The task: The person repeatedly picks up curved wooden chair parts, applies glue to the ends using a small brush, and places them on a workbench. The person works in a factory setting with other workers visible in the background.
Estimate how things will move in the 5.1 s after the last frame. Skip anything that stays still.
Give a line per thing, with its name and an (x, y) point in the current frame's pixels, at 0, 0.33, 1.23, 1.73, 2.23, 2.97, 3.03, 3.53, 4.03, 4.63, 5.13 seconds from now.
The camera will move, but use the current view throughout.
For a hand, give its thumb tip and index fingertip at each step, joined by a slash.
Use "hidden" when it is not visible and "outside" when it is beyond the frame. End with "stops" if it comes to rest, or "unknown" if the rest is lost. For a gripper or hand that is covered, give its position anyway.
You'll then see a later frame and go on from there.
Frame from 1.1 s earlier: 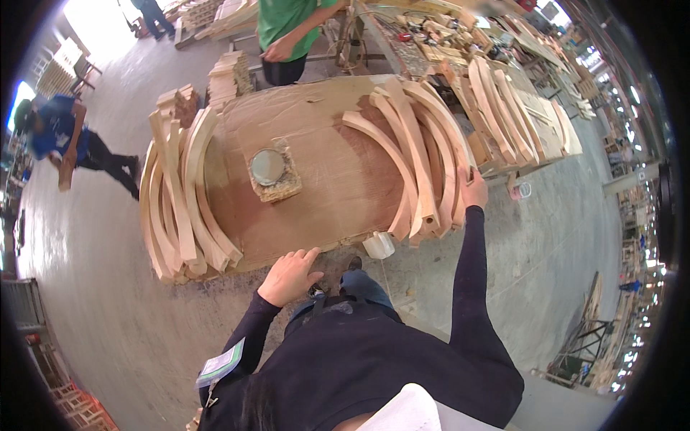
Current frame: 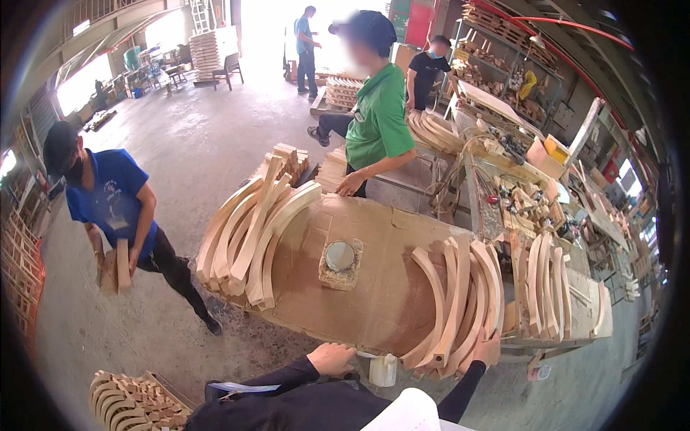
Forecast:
left hand: (350, 369)/(351, 353) (352, 366)/(356, 348) (349, 373)/(353, 354) (351, 371)/(354, 352) (351, 368)/(352, 350) (335, 361)/(328, 348) (327, 361)/(320, 349) (294, 360)/(288, 357) (277, 347)/(275, 348) (288, 309)/(285, 311) (291, 311)/(287, 313)

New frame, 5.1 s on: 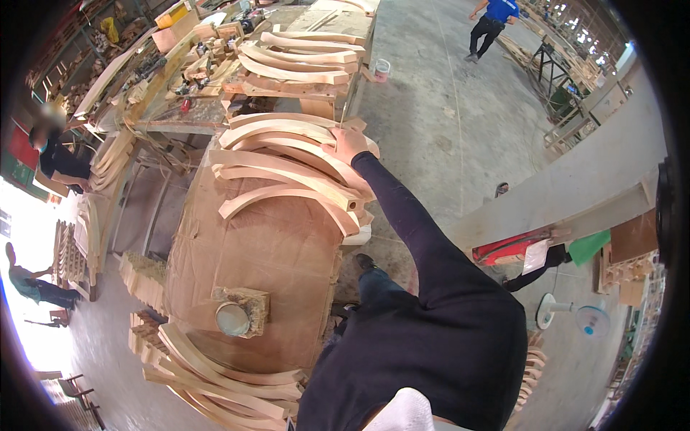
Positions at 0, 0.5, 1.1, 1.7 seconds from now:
left hand: (298, 335)/(301, 338) (322, 342)/(324, 344) (332, 334)/(331, 333) (338, 330)/(337, 332)

